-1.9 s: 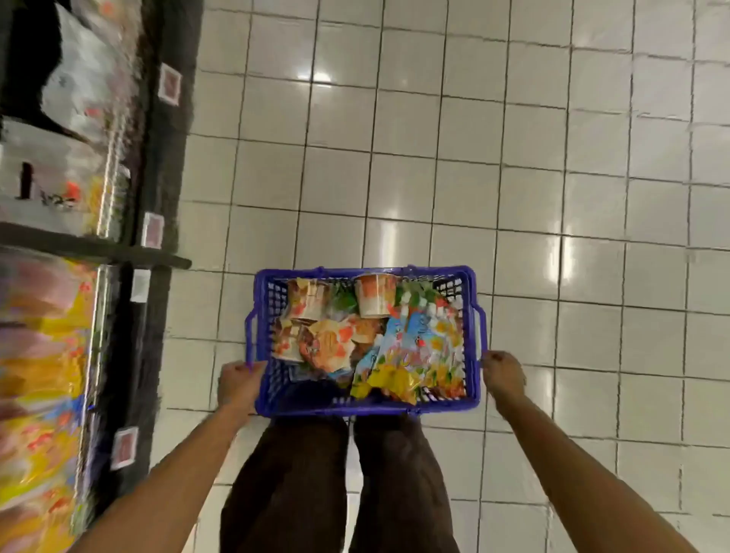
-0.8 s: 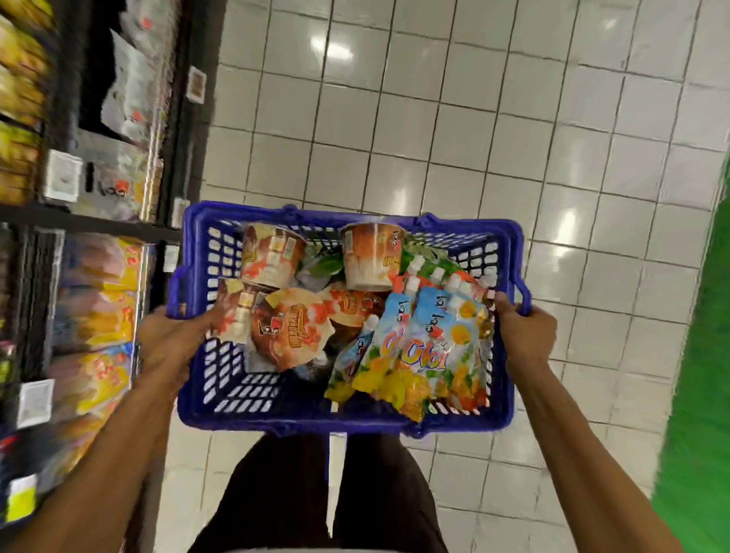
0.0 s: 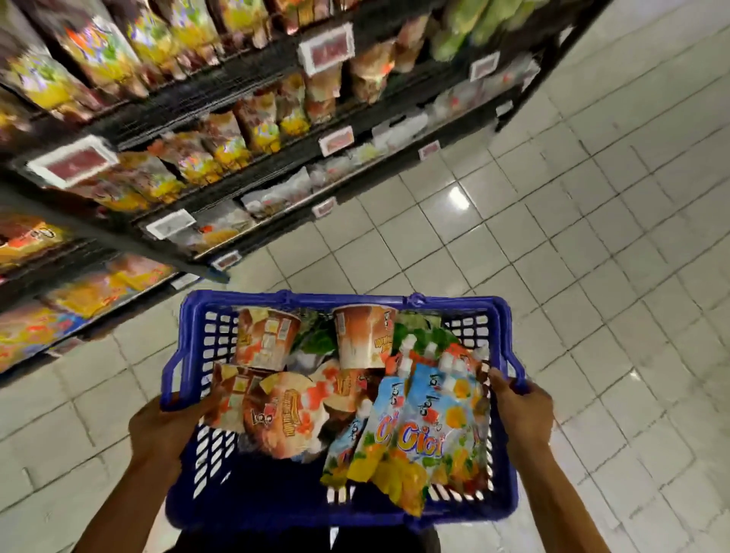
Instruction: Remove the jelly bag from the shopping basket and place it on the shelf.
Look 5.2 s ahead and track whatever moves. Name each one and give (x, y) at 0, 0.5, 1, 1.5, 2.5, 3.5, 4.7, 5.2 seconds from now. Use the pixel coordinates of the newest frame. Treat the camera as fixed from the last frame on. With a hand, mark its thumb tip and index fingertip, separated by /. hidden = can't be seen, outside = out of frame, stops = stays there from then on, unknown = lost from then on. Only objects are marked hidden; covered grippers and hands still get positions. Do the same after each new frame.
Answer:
blue plastic shopping basket: (344, 408) (373, 313) (355, 284) stops
blue and yellow jelly pouch: (422, 433) (422, 433) (422, 433) (422, 433) (366, 264) hidden hidden hidden
left hand: (222, 392)/(198, 407) (292, 335)/(283, 354) (298, 305)/(288, 317) (310, 283)/(292, 283) (362, 268)/(353, 266) unknown
right hand: (490, 365)/(496, 393) (442, 252)/(452, 268) (408, 237)/(418, 247) (411, 235)/(421, 233) (404, 244)/(406, 238) unknown

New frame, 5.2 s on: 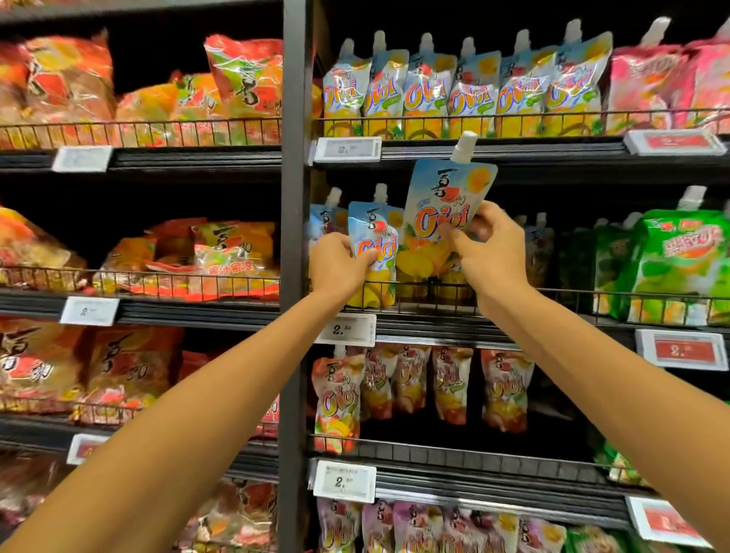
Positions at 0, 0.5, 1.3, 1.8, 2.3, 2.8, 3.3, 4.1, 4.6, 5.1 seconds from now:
blue and yellow jelly pouch: (374, 251) (366, 255) (358, 252) stops
blue and yellow jelly pouch: (440, 222) (419, 237) (404, 245) stops
blue and yellow jelly pouch: hidden hidden hidden hidden outside outside outside outside (478, 535) (479, 299)
blue and yellow jelly pouch: hidden hidden hidden hidden outside outside outside outside (558, 528) (596, 349)
left hand: (374, 249)/(362, 255) (359, 252)/(341, 238) (423, 324)/(429, 315) outside outside outside outside outside outside/(467, 501) (482, 308)/(468, 285)
right hand: (443, 223)/(452, 204) (423, 236)/(432, 225) (471, 308)/(465, 291) outside outside outside outside outside (555, 543)/(543, 505) (598, 365)/(581, 333)

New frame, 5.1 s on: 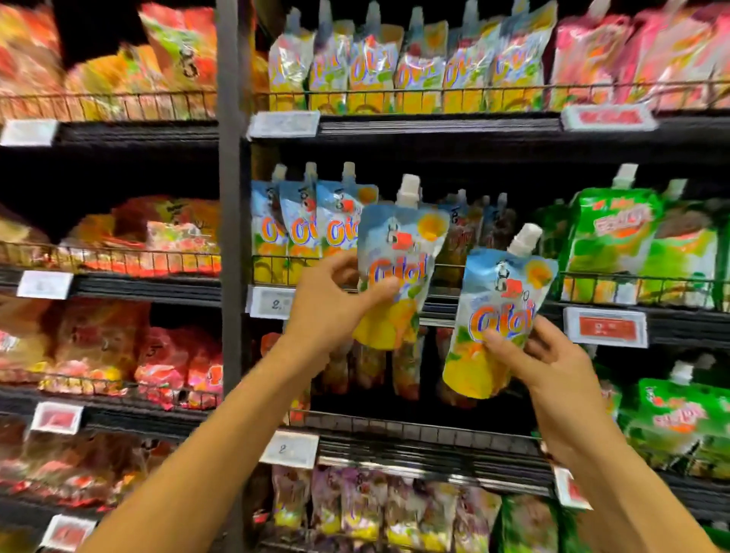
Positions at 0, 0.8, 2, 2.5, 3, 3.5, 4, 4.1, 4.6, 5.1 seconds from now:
blue and yellow jelly pouch: (396, 274) (400, 231) (384, 230) stops
blue and yellow jelly pouch: (496, 322) (512, 239) (439, 221) stops
left hand: (398, 282)/(387, 260) (406, 233)/(374, 206) (381, 240)/(367, 232) (458, 488)/(459, 493) outside outside outside outside outside outside
right hand: (492, 337)/(491, 307) (497, 257)/(513, 236) (464, 247)/(467, 221) (520, 532)/(513, 519) outside outside outside outside outside outside

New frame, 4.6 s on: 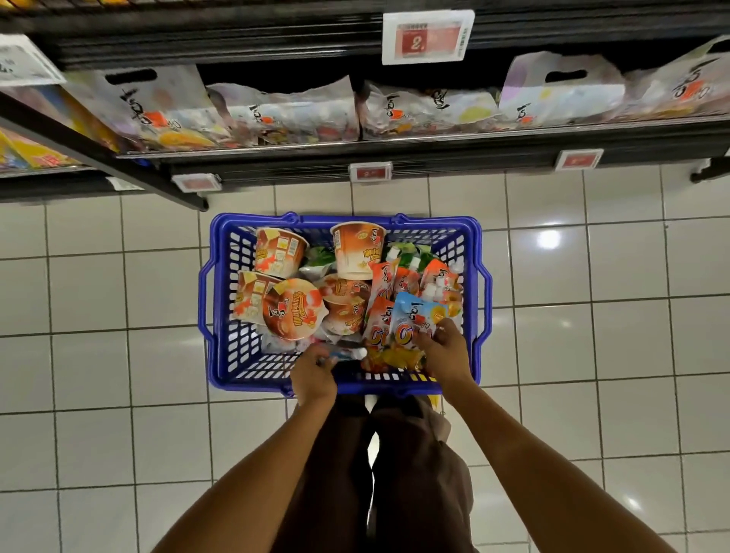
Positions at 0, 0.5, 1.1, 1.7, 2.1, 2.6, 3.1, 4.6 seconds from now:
blue and yellow jelly pouch: (340, 355) (374, 289) hidden hidden hidden hidden hidden hidden
blue and yellow jelly pouch: (412, 330) (465, 298) hidden hidden hidden hidden hidden hidden
left hand: (330, 357)/(331, 357) (302, 204)/(333, 223) unknown
right hand: (415, 333)/(423, 319) (475, 276)/(465, 260) unknown

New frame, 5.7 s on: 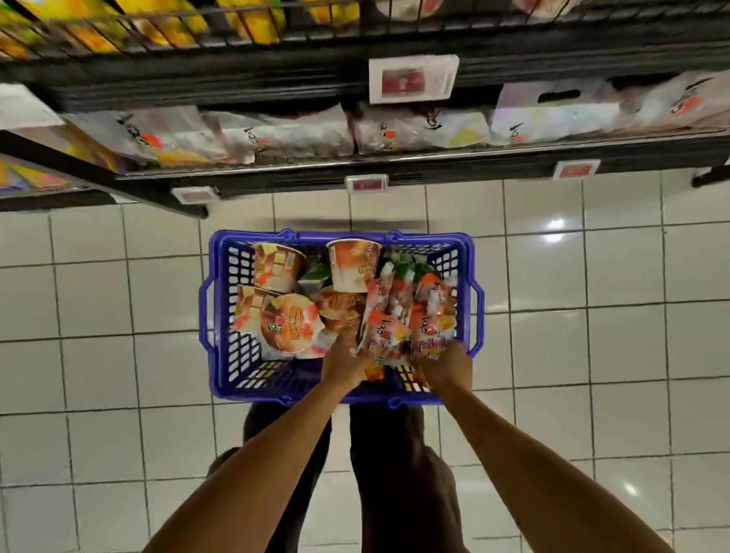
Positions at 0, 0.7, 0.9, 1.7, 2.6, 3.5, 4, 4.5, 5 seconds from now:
orange jelly pouch: (382, 340) (385, 351) (349, 329) hidden hidden hidden hidden hidden hidden
orange jelly pouch: (430, 336) (430, 352) (431, 341) hidden hidden hidden hidden hidden hidden
left hand: (373, 349)/(356, 342) (370, 349)/(367, 347) (338, 340)/(341, 329) unknown
right hand: (412, 350)/(443, 349) (429, 365)/(437, 359) (424, 375)/(421, 356) unknown

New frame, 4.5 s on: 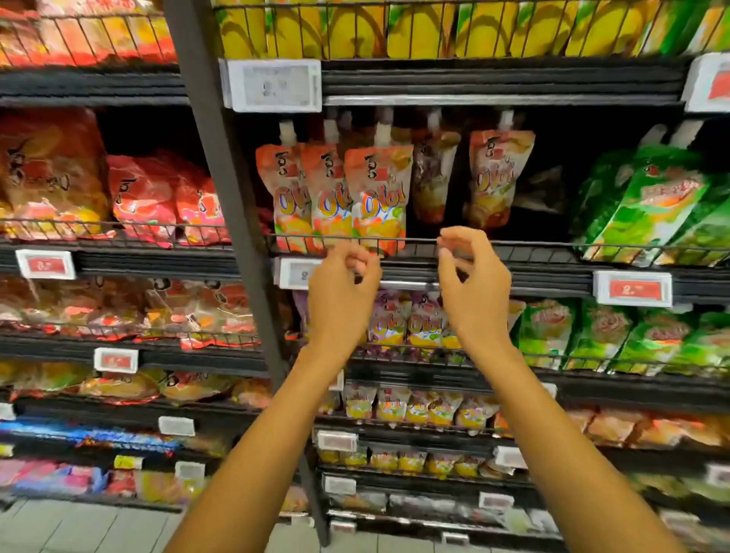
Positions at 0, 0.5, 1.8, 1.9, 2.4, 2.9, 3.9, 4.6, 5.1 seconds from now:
orange jelly pouch: hidden outside outside outside outside (478, 542) (447, 262) (431, 197) (421, 200)
orange jelly pouch: hidden outside outside outside outside outside (568, 301) (578, 238) (521, 178)
left hand: (371, 257)/(370, 261) outside outside outside outside (475, 548)/(463, 534) (452, 271)/(428, 238) (440, 203)/(418, 201) (404, 208)/(391, 204)
right hand: (447, 251)/(443, 235) outside outside outside outside outside (541, 321)/(559, 289) (551, 265)/(567, 243) (507, 196)/(517, 170)

